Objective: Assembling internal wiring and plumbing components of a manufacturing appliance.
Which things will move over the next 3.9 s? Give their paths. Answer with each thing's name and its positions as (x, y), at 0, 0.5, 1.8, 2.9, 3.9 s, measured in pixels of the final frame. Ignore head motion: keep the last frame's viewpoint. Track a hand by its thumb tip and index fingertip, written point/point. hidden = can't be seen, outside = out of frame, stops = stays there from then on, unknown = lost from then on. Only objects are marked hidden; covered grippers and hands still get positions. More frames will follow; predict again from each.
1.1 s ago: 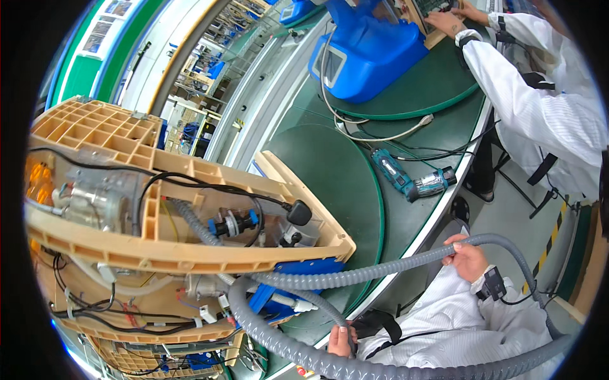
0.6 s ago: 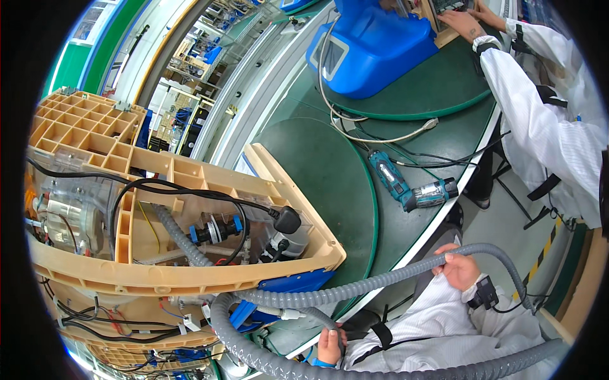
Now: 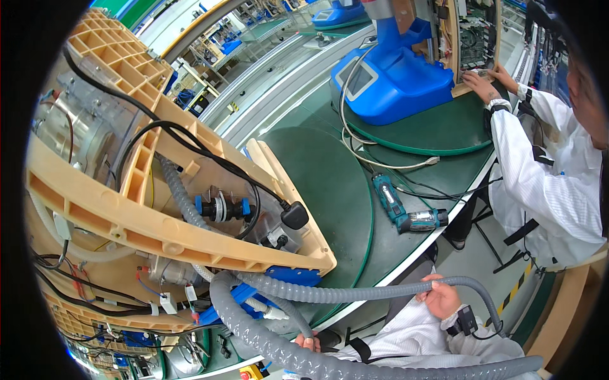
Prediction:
grey corrugated hose: (400, 290) (401, 290) (469, 214) (386, 320) (375, 272)
left hand: (307, 338)/(313, 334) (313, 338)/(316, 332) outside (309, 337)/(313, 337) (318, 339)/(322, 328)
right hand: (436, 284)/(426, 280) (443, 286)/(433, 283) (531, 121)/(532, 123) (425, 311)/(423, 300) (488, 314)/(488, 293)

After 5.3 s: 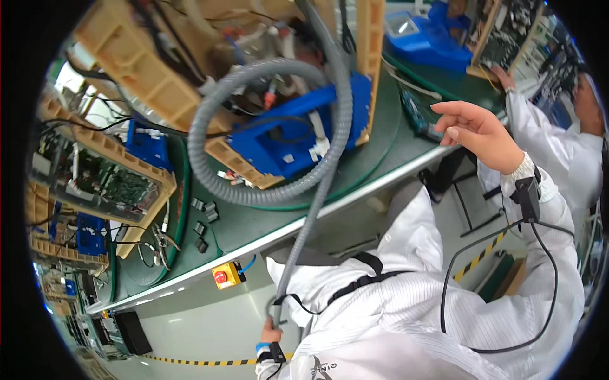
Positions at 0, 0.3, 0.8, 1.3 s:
grey corrugated hose: (224, 190) (183, 202) (213, 204) (254, 209)
left hand: (279, 332)/(273, 321) (268, 275)/(269, 267) (294, 230)/(300, 226) (300, 231)/(305, 227)
right hand: (454, 131)/(437, 110) (443, 256)/(431, 255) (511, 323)/(494, 323) unknown

